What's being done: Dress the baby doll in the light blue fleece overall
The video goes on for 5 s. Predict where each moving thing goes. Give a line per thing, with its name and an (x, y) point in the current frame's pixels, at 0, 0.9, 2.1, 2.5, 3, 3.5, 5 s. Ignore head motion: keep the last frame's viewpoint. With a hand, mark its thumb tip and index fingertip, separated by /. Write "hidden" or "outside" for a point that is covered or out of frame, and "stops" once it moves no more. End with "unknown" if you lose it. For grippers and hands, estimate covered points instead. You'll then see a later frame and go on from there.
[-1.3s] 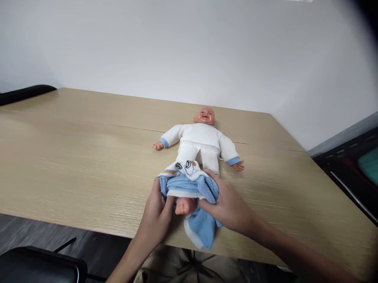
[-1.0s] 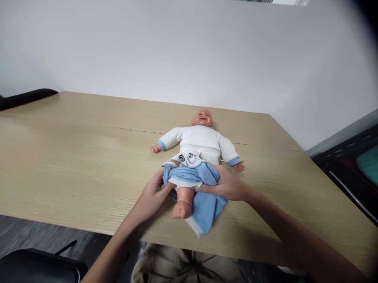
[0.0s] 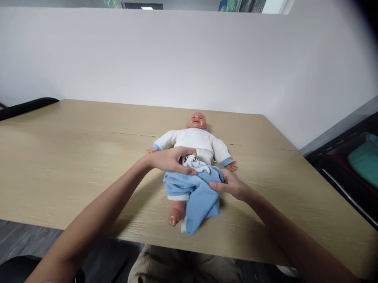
light blue fleece overall: (196, 188) (200, 184) (206, 191) (205, 185) (205, 182) (202, 176) (212, 213)
left hand: (199, 176)/(192, 167) (204, 174)/(205, 173) (210, 182)/(209, 185) (199, 193)/(210, 186) (199, 198)/(206, 191) (197, 191)/(210, 180) (202, 207)/(212, 186)
right hand: (209, 186)/(205, 181) (218, 184)/(205, 175) unknown

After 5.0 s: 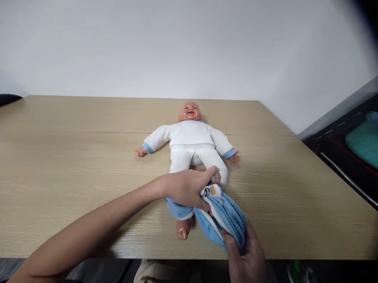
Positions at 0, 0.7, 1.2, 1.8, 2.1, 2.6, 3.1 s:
light blue fleece overall: (216, 214) (214, 192) (208, 198) (201, 185) (203, 185) (198, 179) (192, 165)
left hand: (205, 211)/(215, 185) (218, 200)/(221, 186) (195, 203)/(189, 183) (182, 166)/(185, 163) unknown
right hand: (224, 226)/(225, 212) (235, 197)/(232, 189) (237, 196)/(236, 190) (220, 166)/(216, 166) (217, 157)/(215, 159) (217, 157)/(215, 162) (209, 140)/(208, 142)

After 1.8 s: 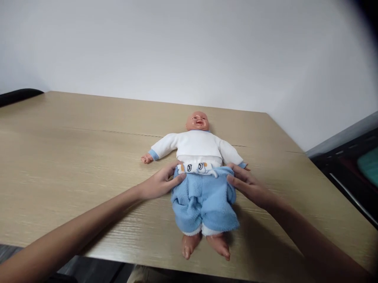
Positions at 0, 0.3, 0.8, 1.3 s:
light blue fleece overall: (204, 196) (205, 194) (201, 189) (196, 173)
right hand: (224, 178)/(220, 177) (222, 168)/(219, 169) (222, 168)/(219, 172) (215, 150)/(214, 152)

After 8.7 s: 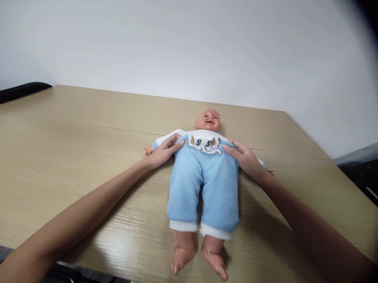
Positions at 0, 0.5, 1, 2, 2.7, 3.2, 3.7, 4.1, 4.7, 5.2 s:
left hand: (187, 142)/(186, 146) (181, 138)/(180, 143) (180, 143)/(179, 146) (173, 134)/(171, 139) (187, 132)/(183, 131) (194, 132)/(190, 131) (198, 133)/(196, 133) (190, 130)/(185, 132) (236, 148)/(233, 146) (240, 153)/(242, 149)
right hand: (221, 147)/(220, 147) (215, 133)/(218, 139) unknown

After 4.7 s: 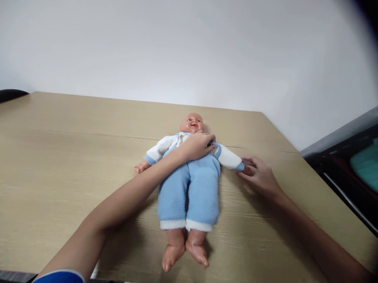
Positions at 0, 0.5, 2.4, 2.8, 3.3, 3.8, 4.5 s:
left hand: (216, 147)/(213, 146) (216, 151)/(218, 148) (205, 140)/(208, 136) (208, 140)/(209, 138) (205, 140)/(209, 138) (222, 155)/(214, 156) (218, 151)/(220, 149)
right hand: (237, 170)/(240, 161) (215, 145)/(221, 134) (216, 146)/(214, 147) (231, 163)/(232, 155) (236, 166)/(235, 156) (222, 157)/(221, 164) (234, 170)/(241, 154)

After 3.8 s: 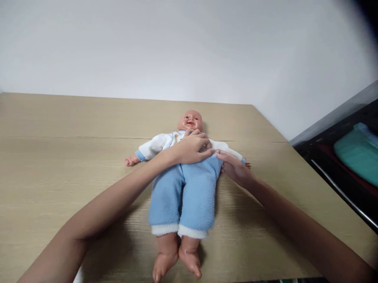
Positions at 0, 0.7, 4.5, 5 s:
light blue fleece overall: (184, 180) (185, 180) (135, 162) (150, 166)
left hand: (215, 150)/(207, 152) (211, 146)/(213, 145) unknown
right hand: (215, 153)/(214, 159) (228, 165)/(234, 148) (171, 150)/(174, 154) (189, 167)/(190, 169)

